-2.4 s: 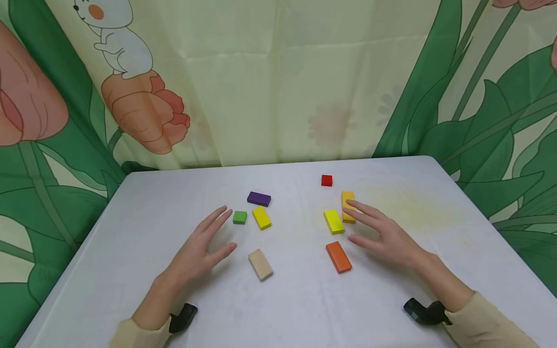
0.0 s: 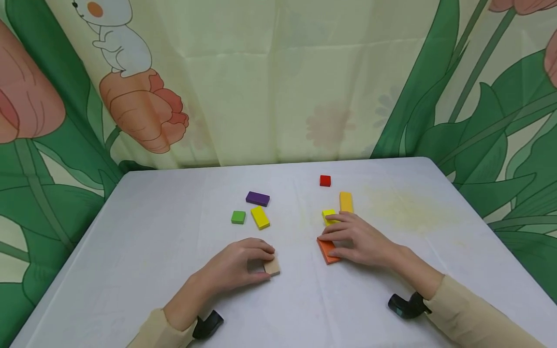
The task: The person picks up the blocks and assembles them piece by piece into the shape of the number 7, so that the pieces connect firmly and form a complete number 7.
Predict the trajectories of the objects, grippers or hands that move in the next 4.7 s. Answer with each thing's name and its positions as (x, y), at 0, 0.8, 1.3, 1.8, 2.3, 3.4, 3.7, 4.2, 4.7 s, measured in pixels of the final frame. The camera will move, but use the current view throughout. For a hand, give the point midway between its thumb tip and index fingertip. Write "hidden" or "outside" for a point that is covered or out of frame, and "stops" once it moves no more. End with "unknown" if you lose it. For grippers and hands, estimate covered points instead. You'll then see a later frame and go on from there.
natural wood block: (271, 263) (289, 259) (290, 258) (289, 256) (290, 255) (293, 254) stops
orange block: (329, 249) (314, 233) (307, 229) (303, 226) (297, 224) (295, 226) stops
left hand: (274, 271) (293, 267) (294, 267) (291, 269) (294, 267) stops
right hand: (328, 248) (313, 231) (307, 228) (302, 225) (297, 223) stops

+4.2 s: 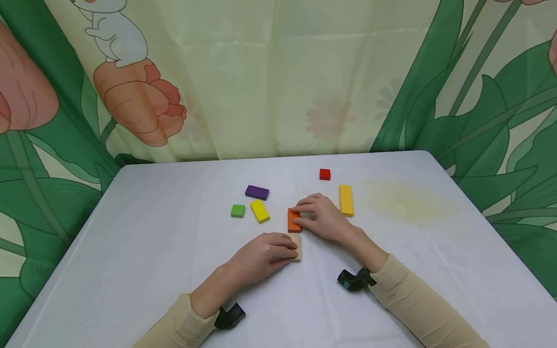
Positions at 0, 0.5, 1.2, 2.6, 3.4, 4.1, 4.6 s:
right hand: (296, 217) (295, 219) (296, 220) (298, 227) (308, 208) (326, 204) (332, 208)

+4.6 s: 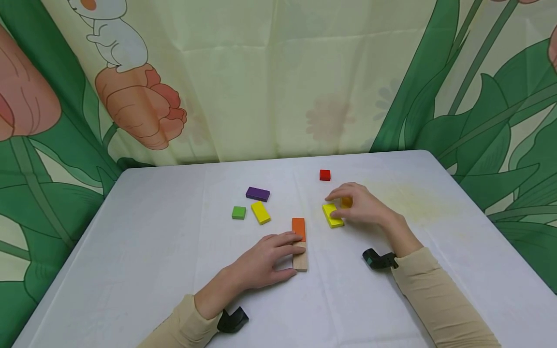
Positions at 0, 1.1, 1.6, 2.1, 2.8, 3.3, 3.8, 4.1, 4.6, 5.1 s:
bright yellow block: (332, 216) (330, 212) (326, 209) (316, 206) (308, 202) (302, 202) (299, 205) stops
right hand: (332, 208) (331, 209) (328, 206) (318, 203) (309, 199) (303, 199) (299, 202) (298, 204) stops

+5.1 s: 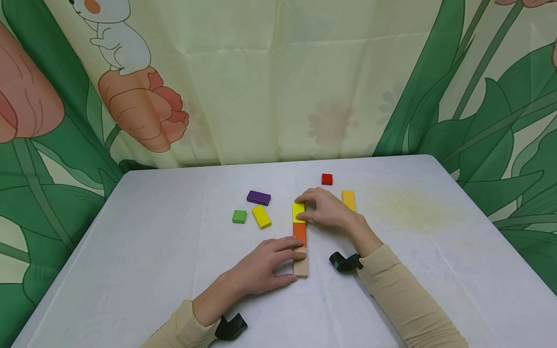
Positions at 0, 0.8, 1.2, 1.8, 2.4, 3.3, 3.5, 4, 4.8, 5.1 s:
long amber block: (349, 202) (349, 202) (349, 202) (349, 202) (349, 202) (349, 202) (349, 202) (347, 208) (336, 209) (328, 209)
right hand: (299, 211) (299, 213) (299, 212) (306, 202) (322, 194) (347, 196) (349, 197) (349, 199) (337, 200) (329, 199)

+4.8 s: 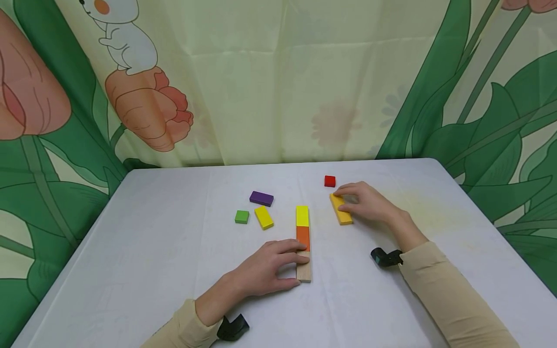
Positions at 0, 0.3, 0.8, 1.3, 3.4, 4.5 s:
long amber block: (341, 209) (334, 208) (322, 202) (316, 196) hidden (301, 193)
right hand: (340, 202) (332, 201) (322, 198) (316, 191) unknown

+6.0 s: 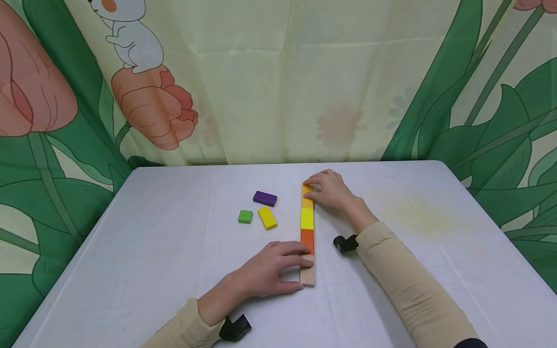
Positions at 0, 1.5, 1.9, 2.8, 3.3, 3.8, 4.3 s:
right hand: (307, 190) (330, 178) (336, 181) (339, 182) (337, 181) (332, 179) (329, 178)

